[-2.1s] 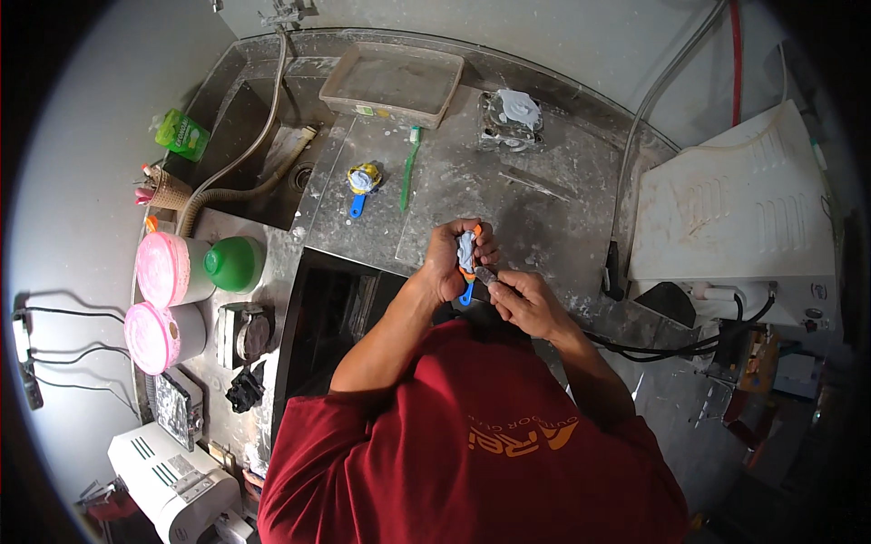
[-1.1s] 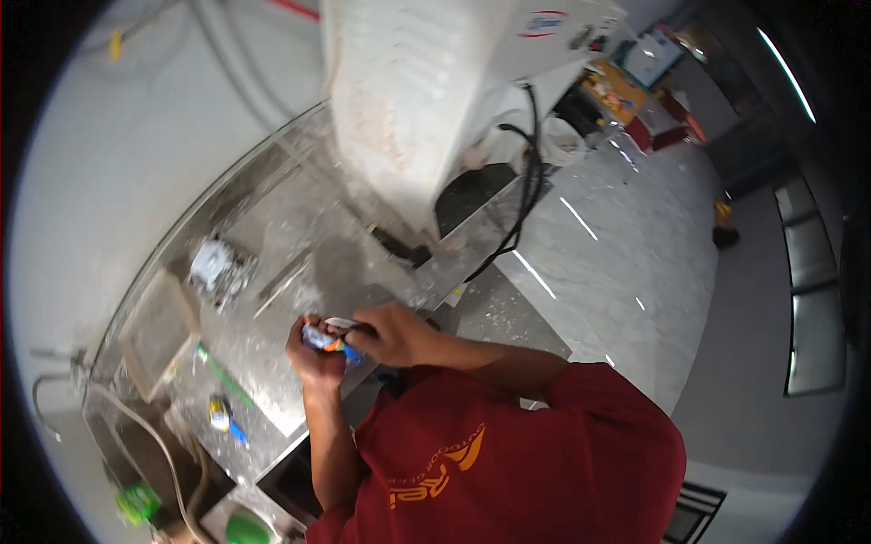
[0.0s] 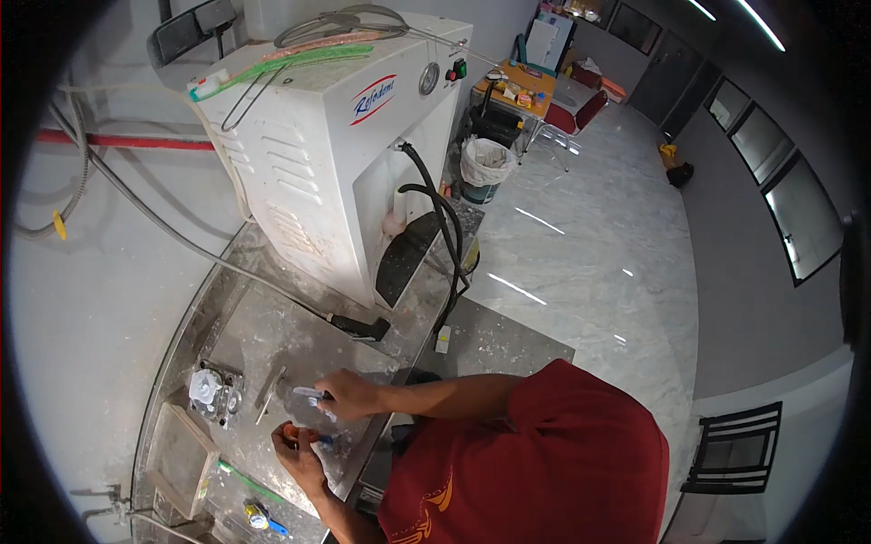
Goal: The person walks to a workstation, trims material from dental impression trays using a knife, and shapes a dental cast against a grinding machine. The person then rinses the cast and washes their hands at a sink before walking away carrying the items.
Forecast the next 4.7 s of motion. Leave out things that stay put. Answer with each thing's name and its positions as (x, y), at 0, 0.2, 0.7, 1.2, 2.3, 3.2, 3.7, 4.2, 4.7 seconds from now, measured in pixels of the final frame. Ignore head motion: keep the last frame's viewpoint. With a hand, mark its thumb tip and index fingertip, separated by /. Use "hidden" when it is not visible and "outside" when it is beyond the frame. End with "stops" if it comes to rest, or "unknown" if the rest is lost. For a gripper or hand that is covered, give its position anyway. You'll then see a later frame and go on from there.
plaster knife with dark handle: (316, 393) (317, 383) (333, 371) (343, 357) (258, 434) (269, 450) (267, 454) stops
blue tray with orange impression: (302, 437) (307, 441) (313, 440) (304, 455) stops
small pale blue dental cast: (321, 405) (315, 407) (310, 417) stops
blue tray with yellow impression and cast: (260, 517) (260, 517) (260, 517) (259, 516) (242, 470) (252, 465) (253, 464) (251, 466) (251, 471)
left hand: (301, 428)/(292, 422) (307, 430)/(294, 422) (314, 426)/(305, 422) (270, 507)/(259, 514) (251, 494)/(214, 472) (226, 475)/(237, 458) (223, 467)/(234, 455) (227, 473)/(230, 465) (233, 490)/(236, 471)
right hand: (321, 404)/(326, 397) (325, 399)/(326, 394) (336, 383)/(333, 377) (340, 373)/(341, 364) (248, 455)/(253, 448) (269, 449)/(290, 448) (270, 454)/(286, 451) (276, 461)/(288, 454) (275, 462)/(287, 455)

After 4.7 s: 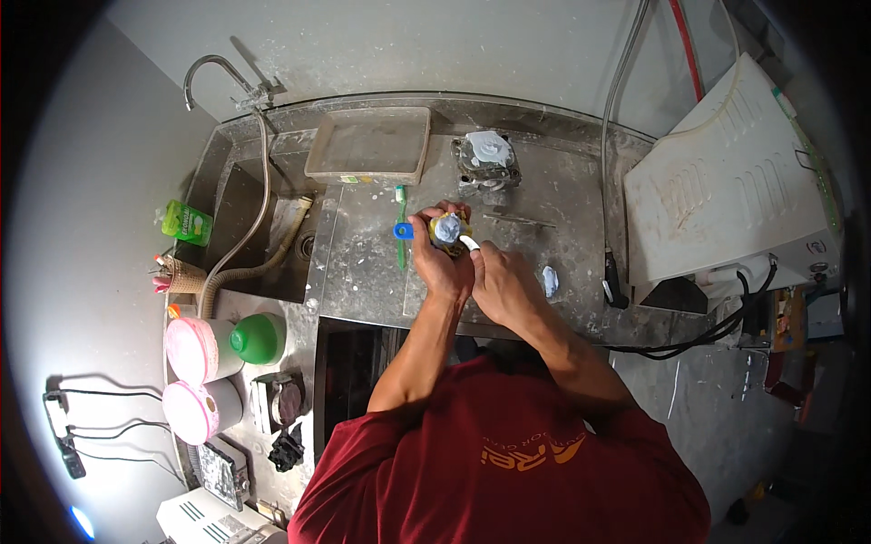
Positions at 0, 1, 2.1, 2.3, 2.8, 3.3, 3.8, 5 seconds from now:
plaster knife with dark handle: (471, 245) (490, 249) (501, 247) (502, 250) (502, 255) (498, 256) (500, 247) (499, 266)
blue tray with yellow impression and cast: (445, 230) (470, 230) (478, 252) (480, 254) (478, 255) (475, 256) (482, 253) (484, 273)
left hand: (408, 215)/(438, 214) (442, 215)/(466, 211) (458, 217)/(477, 226) (466, 218)/(480, 227) (471, 221)/(482, 231) (463, 220)/(487, 236) (468, 210)/(496, 242) (485, 224)/(500, 267)
right hand: (473, 254)/(482, 263) (495, 248)/(500, 282) (508, 257)/(520, 259) (507, 260)/(520, 263) (504, 263)/(520, 267) (505, 265)/(518, 269) (501, 255)/(524, 258) (499, 274)/(523, 272)

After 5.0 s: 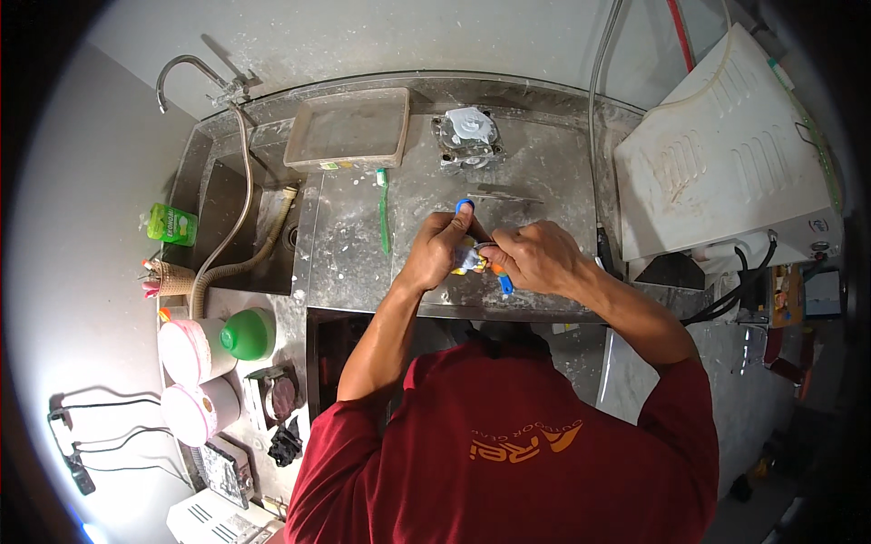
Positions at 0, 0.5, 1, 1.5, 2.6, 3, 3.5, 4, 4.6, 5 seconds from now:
plaster knife with dark handle: (485, 246) (478, 242) (471, 237) (465, 235) (470, 248) stops
blue tray with yellow impression and cast: (467, 254) (452, 230) (450, 224) (446, 222) (452, 231) stops
left hand: (467, 203)/(486, 247) (437, 196)/(458, 201) (429, 202)/(449, 199) (423, 206)/(441, 203) (428, 217)/(452, 213) (428, 216)/(454, 213) (431, 213)/(453, 213) (422, 215)/(446, 213) stops
right hand: (484, 254)/(510, 252) (501, 231)/(510, 234) (481, 246)/(491, 239) (470, 246)/(484, 242) (476, 259)/(487, 251) (475, 258)/(485, 256) (474, 262)/(489, 252) (466, 267)/(479, 260) stops

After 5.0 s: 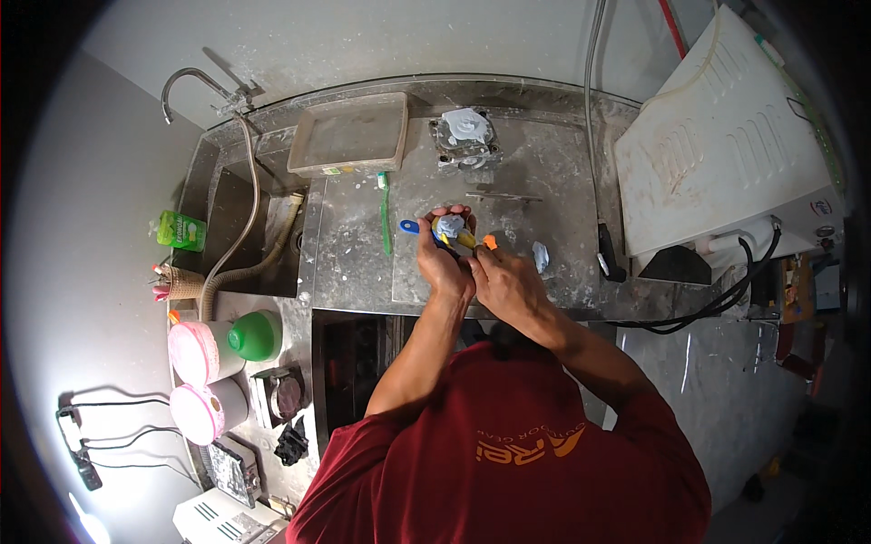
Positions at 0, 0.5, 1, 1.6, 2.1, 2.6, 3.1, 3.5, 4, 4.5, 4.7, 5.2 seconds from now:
plaster knife with dark handle: (465, 252) (469, 266) (471, 242) (462, 240) (464, 236) (468, 235) (469, 234) (469, 237) stops
left hand: (416, 220)/(443, 212) (413, 219)/(440, 214) (397, 215)/(428, 215) (407, 216)/(438, 220) (425, 203)/(455, 216) (435, 197)/(460, 216) (437, 196)/(462, 215) (445, 194)/(466, 221) stops
right hand: (470, 261)/(479, 254) (473, 276)/(489, 275) (478, 252)/(493, 258) (471, 249)/(491, 253) (471, 249)/(494, 247) (477, 246)/(497, 239) (474, 245)/(495, 246) stops

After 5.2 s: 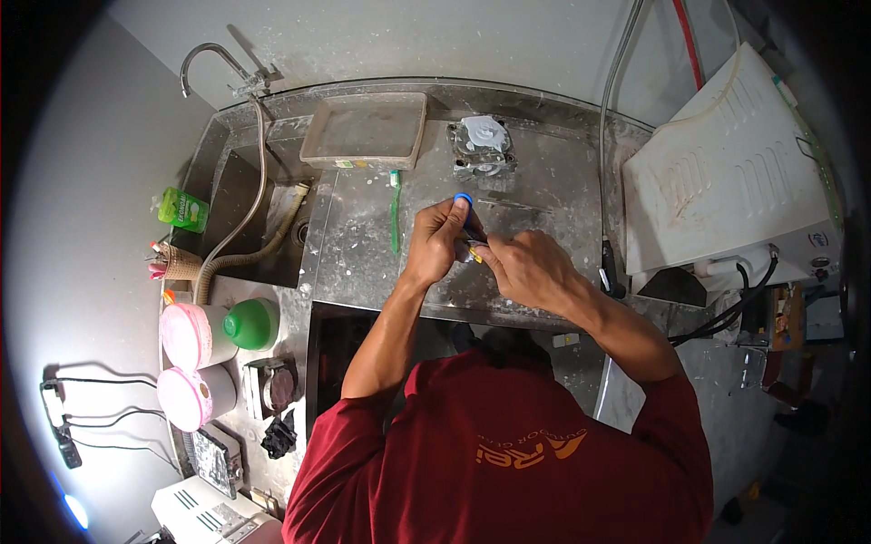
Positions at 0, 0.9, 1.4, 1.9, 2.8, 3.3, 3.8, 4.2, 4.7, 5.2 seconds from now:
plaster knife with dark handle: (476, 243) (480, 223) (471, 232) (471, 234) (486, 239) (453, 258) (444, 244) (458, 244) (445, 248) (447, 249)
blue tray with yellow impression and cast: (467, 243) (458, 232) (445, 229) (445, 230) (450, 233) (444, 232) (431, 224) (446, 230) (438, 226) (435, 230)
left hand: (461, 196)/(477, 230) (431, 192)/(455, 207) (401, 208)/(431, 210) (407, 198)/(438, 208) (426, 203)/(452, 210) (421, 207)/(440, 212) (399, 207)/(419, 204) (425, 207)/(445, 212) (410, 209)/(431, 208) (403, 218)/(424, 210)
right hand: (479, 253)/(501, 257) (490, 226)/(505, 237) (471, 241)/(485, 254) (473, 242)/(486, 252) (485, 242)/(494, 272) (477, 269)/(480, 266) (465, 267)/(469, 258) (474, 264)/(477, 257) (464, 271)/(467, 255) (453, 275)/(462, 263)

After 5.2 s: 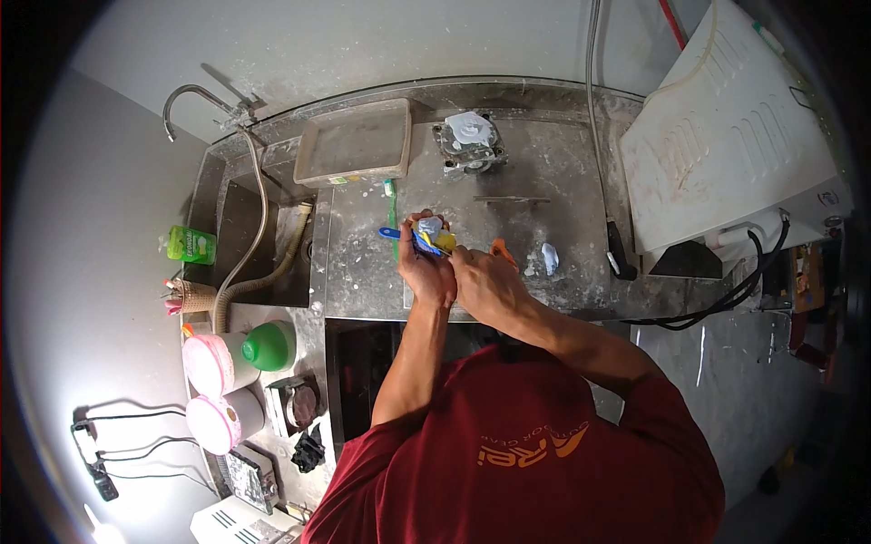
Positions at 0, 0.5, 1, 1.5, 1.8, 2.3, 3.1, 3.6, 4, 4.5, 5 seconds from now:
plaster knife with dark handle: (446, 253) (451, 254) (455, 252) (452, 255) (450, 255) (455, 256) (453, 259) (525, 226) (546, 209) (477, 261) (472, 257)
blue tray with yellow impression and cast: (431, 235) (435, 242) (435, 241) (433, 240) (433, 241) (437, 245) (436, 246) (425, 251) (441, 254) (452, 265) (455, 262)
left hand: (398, 228)/(418, 217) (406, 224)/(427, 220) (411, 224)/(430, 222) (405, 228)/(428, 220) (404, 231)/(426, 221) (413, 231)/(434, 225) (412, 231)/(434, 224) (401, 234)/(421, 229) (408, 231)/(438, 225) (422, 246)/(456, 236) (431, 237)/(462, 242)
right hand: (455, 278)/(462, 265) (459, 272)/(473, 269) (464, 264)/(473, 251) (459, 264)/(467, 262) (459, 263)/(467, 265) (464, 268)/(472, 258) (455, 268)/(465, 265) (529, 235)/(536, 239) (546, 224)/(546, 219) (490, 263)/(507, 264) (481, 267)/(499, 260)

